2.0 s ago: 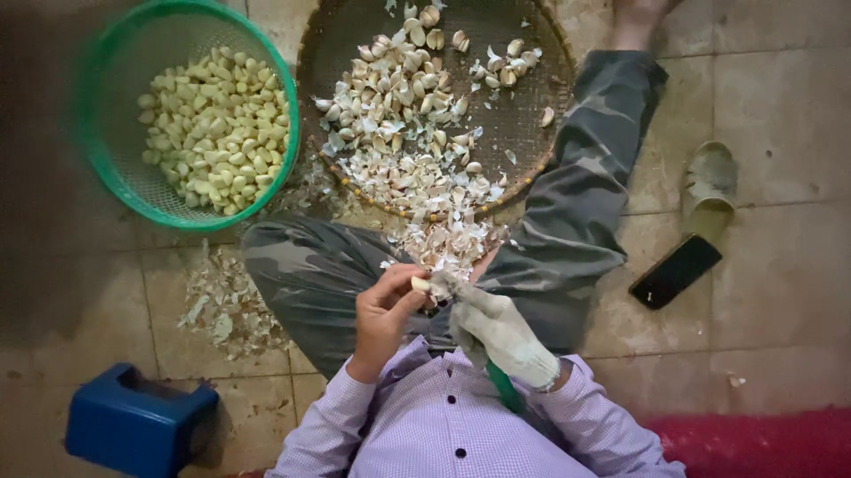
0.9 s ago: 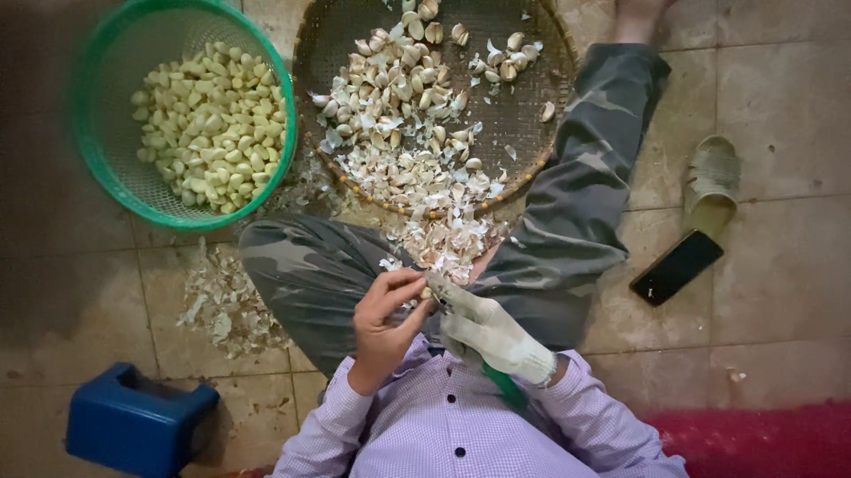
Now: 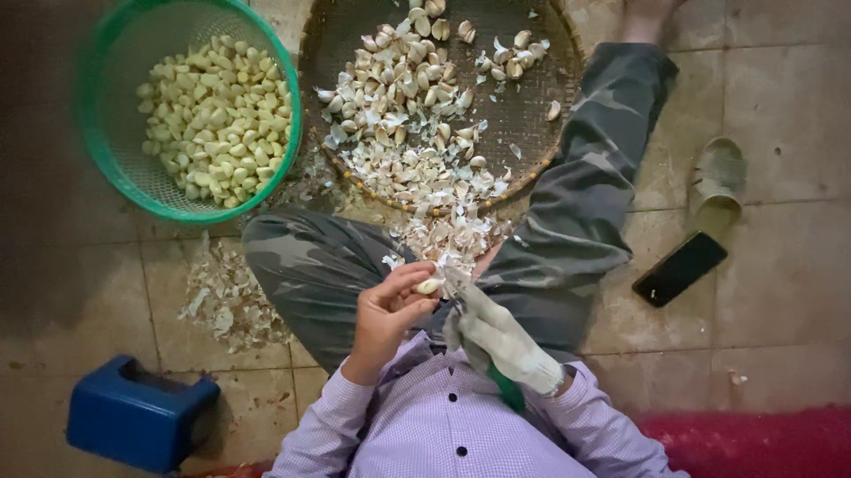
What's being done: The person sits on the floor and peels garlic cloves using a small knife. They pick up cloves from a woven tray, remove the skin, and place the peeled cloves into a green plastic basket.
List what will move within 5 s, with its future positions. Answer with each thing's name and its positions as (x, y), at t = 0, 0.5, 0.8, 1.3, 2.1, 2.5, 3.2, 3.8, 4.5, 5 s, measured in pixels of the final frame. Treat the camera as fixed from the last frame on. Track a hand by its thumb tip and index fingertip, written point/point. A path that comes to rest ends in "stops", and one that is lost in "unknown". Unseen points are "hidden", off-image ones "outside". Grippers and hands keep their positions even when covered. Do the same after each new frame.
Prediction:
small green-handled knife: (479, 343) (461, 328) (463, 340) (458, 328) (504, 286) (516, 272) (524, 273) (479, 326) stops
left hand: (435, 304)/(426, 275) (420, 300)/(418, 280) (426, 304)/(415, 272) (426, 303)/(408, 284) (443, 279)/(444, 271) (495, 321)/(488, 320) (467, 188)/(462, 165) (439, 276)/(438, 258) (441, 293)/(435, 278) (458, 290)/(448, 265)
right hand: (459, 317)/(439, 274) (450, 329)/(433, 288) (435, 328)/(413, 303) (446, 320)/(429, 291) (492, 247)/(488, 222) (498, 228)/(494, 241) (525, 243)/(503, 236) (463, 304)/(444, 275) (461, 298)/(441, 312) (465, 286)/(460, 312)

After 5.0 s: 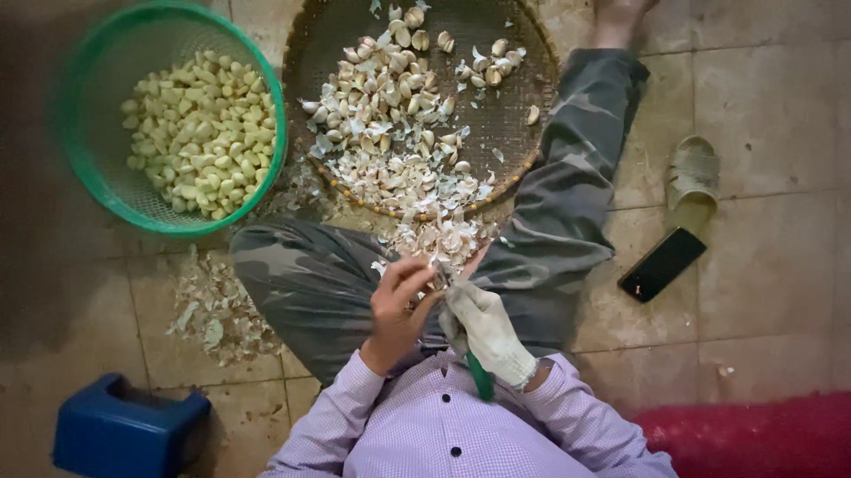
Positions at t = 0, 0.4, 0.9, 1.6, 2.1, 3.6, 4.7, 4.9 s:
small green-handled knife: (463, 332) (491, 318) (480, 337) (458, 346) (452, 340) (465, 337) (460, 342) (459, 342)
garlic clove: (428, 283) (412, 274) (410, 280) (418, 290) (418, 291) (403, 279) (412, 297) (412, 297)
left hand: (444, 293)/(433, 268) (403, 279)/(414, 258) (416, 288)/(408, 269) (418, 301)/(409, 281) (415, 300)/(408, 287) (415, 286)/(406, 268) (419, 300)/(419, 285) (419, 300)/(419, 285)
right hand: (452, 289)/(448, 314) (483, 282)/(468, 306) (462, 302)/(443, 285) (435, 321)/(422, 310) (436, 317)/(428, 327) (444, 318)/(427, 302) (435, 335)/(418, 308) (427, 330)/(414, 312)

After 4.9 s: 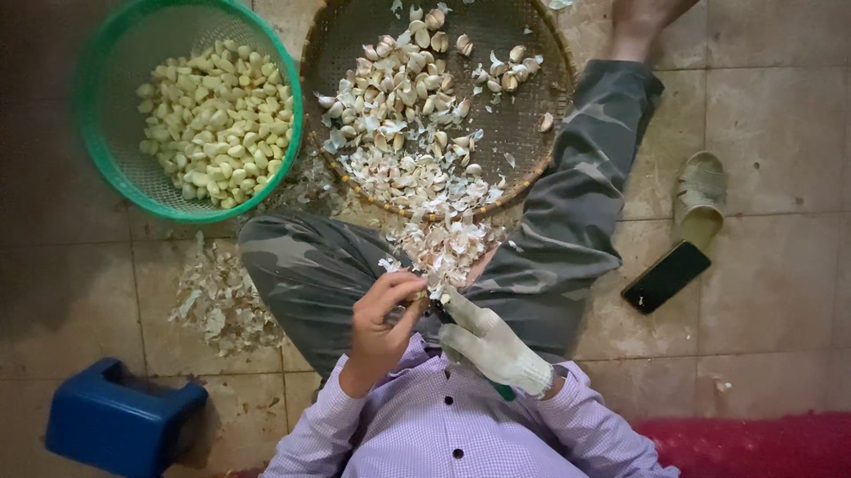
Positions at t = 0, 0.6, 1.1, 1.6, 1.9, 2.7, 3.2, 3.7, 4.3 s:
small green-handled knife: (465, 343) (477, 338) (463, 322) (467, 321) (465, 316) (465, 324) (453, 334) (451, 335) (464, 333)
garlic clove: (422, 295) (410, 289) (423, 317) (425, 308) (423, 308) (426, 291) (421, 297) (419, 297) (412, 280)
left hand: (428, 299)/(429, 284) (416, 295)/(410, 284) (432, 328)/(428, 307) (435, 311)/(428, 297) (428, 308)/(422, 295) (422, 288)/(425, 283) (418, 296)/(415, 291) (430, 304)/(420, 288) (413, 286)/(411, 273)
right hand: (434, 328)/(421, 310) (453, 313)/(439, 296) (431, 321)/(436, 310) (440, 321)/(442, 303) (441, 299)/(441, 294) (443, 290)/(437, 282) (441, 324)/(426, 298) (431, 321)/(417, 310) (444, 299)/(431, 268)

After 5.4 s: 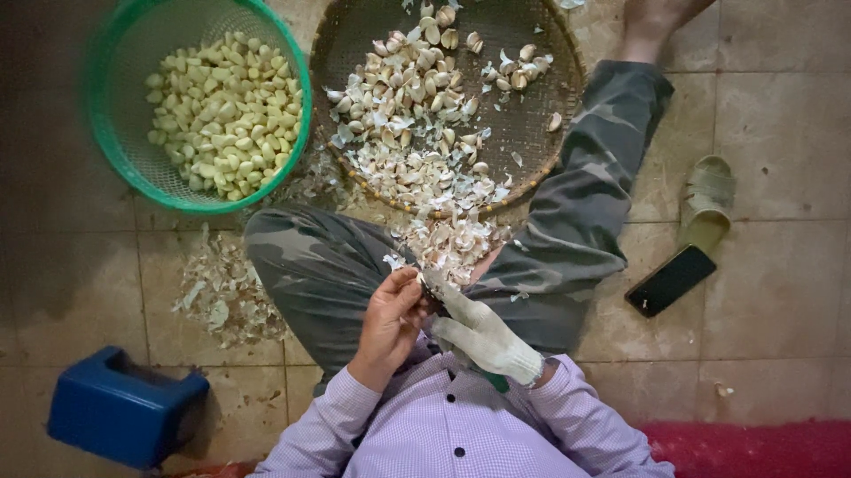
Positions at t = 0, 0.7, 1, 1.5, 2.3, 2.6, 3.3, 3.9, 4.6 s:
small green-handled knife: (459, 332) (476, 321) (467, 333) (483, 328) (474, 334) (458, 330) (453, 336) (479, 338) (462, 339)
garlic clove: hidden hidden hidden hidden (362, 248) (403, 273) (412, 283) (401, 272) (413, 272)
left hand: (420, 287)/(416, 274) (423, 288)/(425, 275) (434, 297)/(425, 274) (414, 280)/(413, 276) (364, 254)/(352, 231) (409, 281)/(400, 263) (419, 288)/(415, 280) (404, 276)/(399, 261) (412, 280)/(404, 263)
right hand: (434, 326)/(420, 298) (462, 289)/(449, 266) (443, 330)/(431, 287) (457, 304)/(443, 280) (453, 306)/(446, 267) (446, 320)/(430, 271) (444, 317)/(430, 288) (460, 299)/(437, 281) (441, 307)/(422, 282)

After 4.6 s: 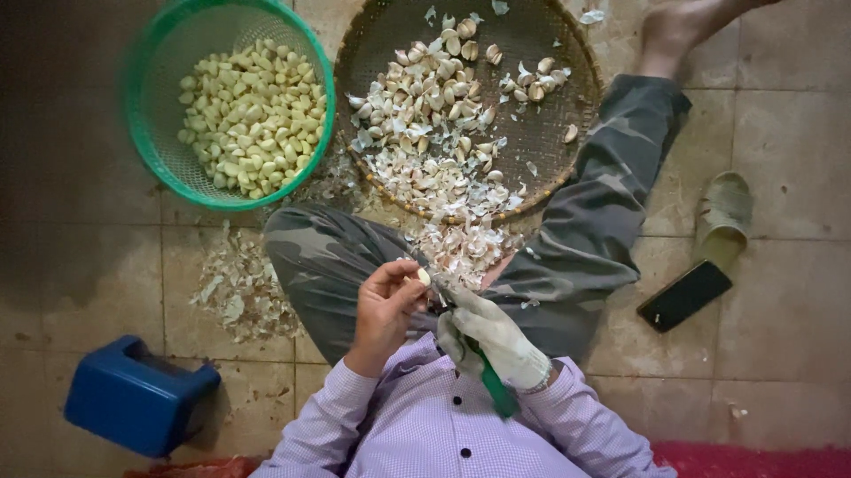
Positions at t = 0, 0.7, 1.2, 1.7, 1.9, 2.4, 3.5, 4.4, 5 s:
garlic clove: (423, 276) (428, 281) (430, 288) (434, 288) (438, 286) (434, 288) (430, 290) (424, 290) hidden
left hand: (421, 284)/(414, 267) (429, 290)/(423, 278) (431, 293)/(423, 288) (435, 294)/(425, 291) (442, 294)/(433, 280) (434, 296)/(431, 287) (430, 298)/(424, 286) (427, 296)/(423, 277) (272, 218)/(274, 197)
right hand: (448, 310)/(431, 285) (447, 322)/(435, 279) (436, 339)/(429, 291) (450, 321)/(440, 308) (454, 314)/(449, 310) (440, 342)/(431, 299) (447, 326)/(432, 304) (439, 334)/(433, 297) (459, 304)/(467, 258)

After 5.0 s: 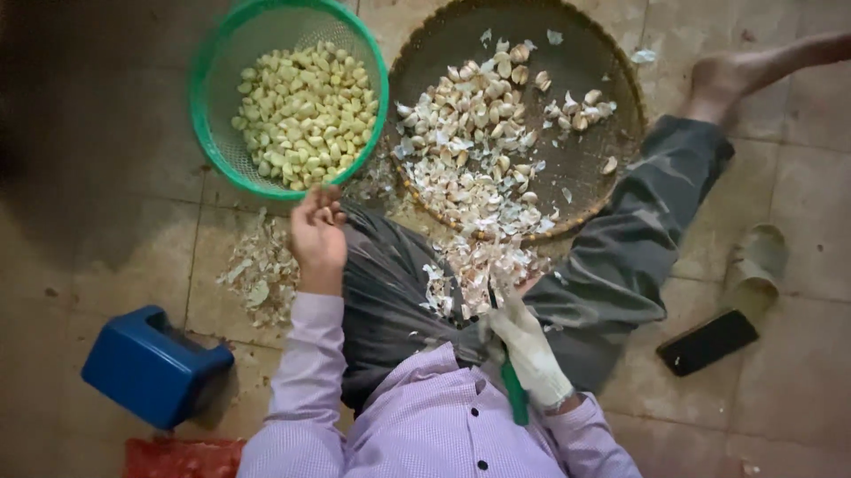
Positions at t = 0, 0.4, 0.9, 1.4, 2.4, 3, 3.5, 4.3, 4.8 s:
small green-handled knife: (504, 351) (510, 351) (508, 352) (501, 351) (506, 352) (498, 345) (499, 348) (493, 344) (511, 331)
small garlic clove: hidden (431, 250) (463, 276) (469, 274) (475, 281) (471, 292) (462, 287) (460, 295) hidden
left hand: (313, 204)/(318, 184) (433, 262)/(425, 231) (464, 279)/(459, 262) (472, 284)/(467, 266) (478, 290)/(470, 283) (473, 304)/(466, 294) (466, 295)/(460, 268) (462, 303)/(454, 265) (379, 210)/(370, 205)
right hand: (489, 313)/(500, 269) (497, 313)/(487, 286) (489, 325)/(482, 284) (479, 331)/(478, 285) (491, 325)/(481, 281) (484, 329)/(475, 309) (471, 349)/(472, 299) (461, 337)/(466, 284) (494, 293)/(492, 270)

